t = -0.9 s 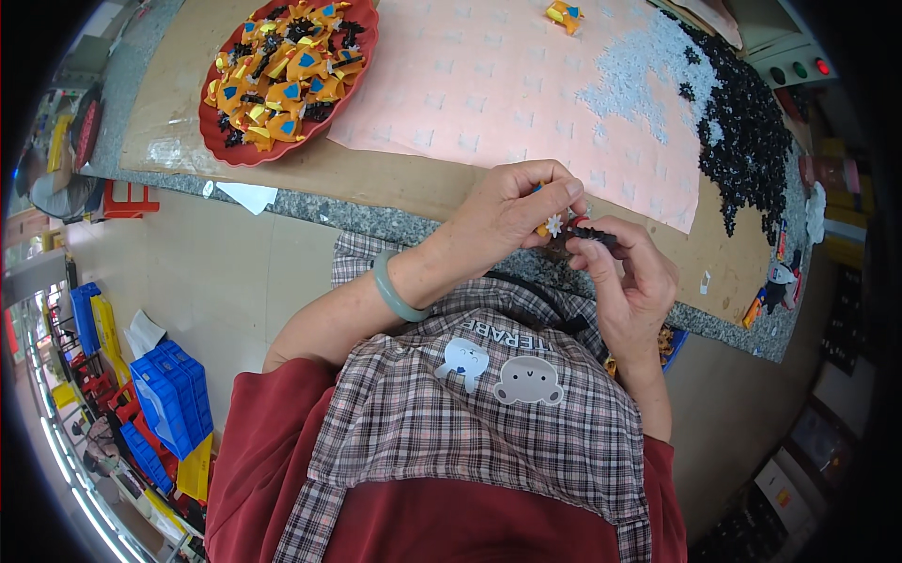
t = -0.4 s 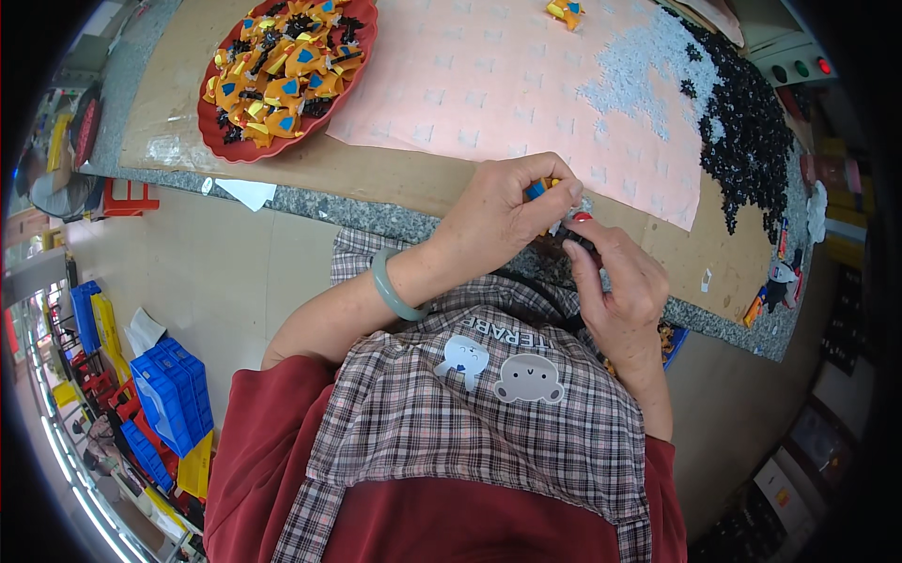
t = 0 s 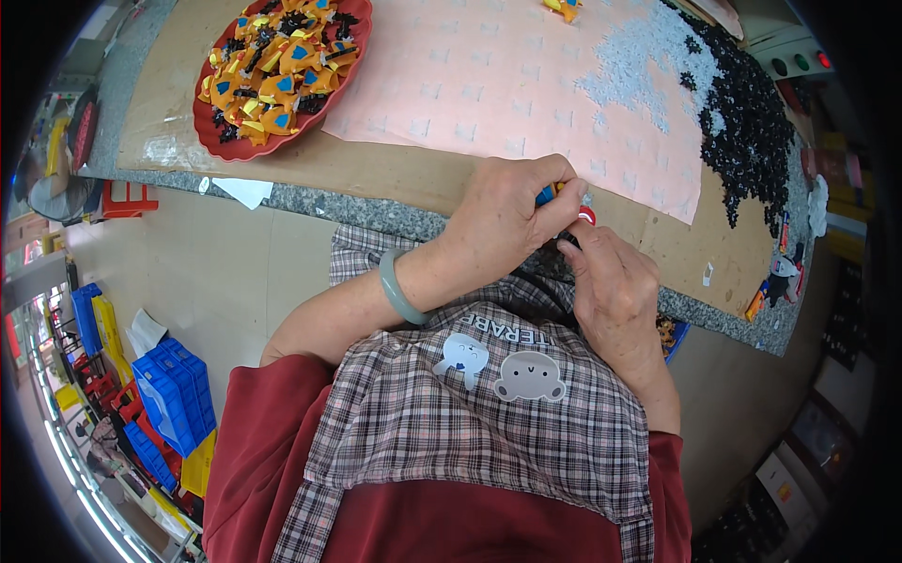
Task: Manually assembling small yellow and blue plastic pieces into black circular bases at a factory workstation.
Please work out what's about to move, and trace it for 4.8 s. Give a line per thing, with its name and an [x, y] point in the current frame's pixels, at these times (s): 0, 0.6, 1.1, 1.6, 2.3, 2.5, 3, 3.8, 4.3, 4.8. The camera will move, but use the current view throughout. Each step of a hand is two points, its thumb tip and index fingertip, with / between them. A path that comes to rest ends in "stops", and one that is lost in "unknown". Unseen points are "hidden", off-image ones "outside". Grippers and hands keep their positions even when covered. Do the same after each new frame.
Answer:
orange toy figure with blue shield: [550, 194] [487, 152] hidden hidden hidden hidden hidden hidden hidden hidden
black spiked circular base: [568, 241] [527, 191] hidden hidden hidden hidden hidden hidden hidden hidden
orange toy figure with blue shield: [562, 7] [562, 7] [562, 7] [562, 7] [562, 7] [568, 12] [555, 115] [546, 177] [542, 177] [547, 208]
black spiked circular base: hidden hidden hidden [708, 212] [707, 224] [701, 225] [630, 224] [602, 229] [614, 233] [607, 227]
left hand: [579, 186]/[564, 197] [521, 149]/[518, 144] [229, 34]/[223, 16] [417, 13]/outside [544, 17]/outside [552, 26]/outside [554, 133]/[570, 94] [546, 165]/[576, 158] [551, 168]/[577, 164] [576, 180]/[581, 203]
right hand: [566, 249]/[572, 228] [580, 246]/[587, 216] [731, 222]/[743, 210] [713, 221]/[723, 193] [708, 229]/[716, 223] [701, 226]/[704, 217] [629, 230]/[624, 217] [604, 235]/[602, 219] [612, 238]/[608, 223] [597, 230]/[599, 212]

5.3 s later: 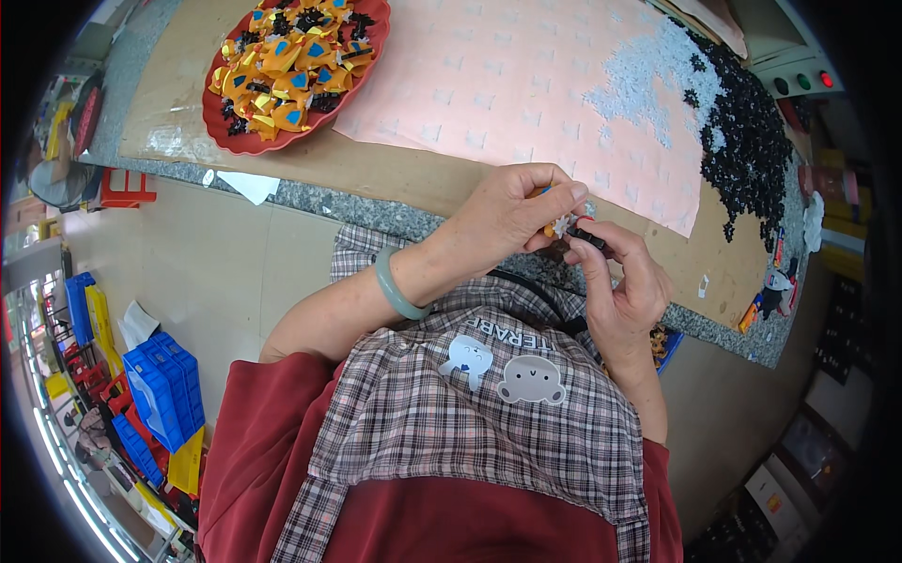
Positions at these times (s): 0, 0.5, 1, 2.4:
orange toy figure with blue shield: [552, 217] [550, 196] [555, 187] hidden
black spiked circular base: [589, 239] [574, 242] [569, 232] hidden
left hand: [581, 185]/[580, 214] [582, 196]/[569, 202] [581, 188]/[564, 193] [239, 136]/[222, 105]
right hand: [581, 238]/[587, 224] [567, 251]/[578, 234] [572, 236]/[570, 216] [392, 25]/[414, 7]

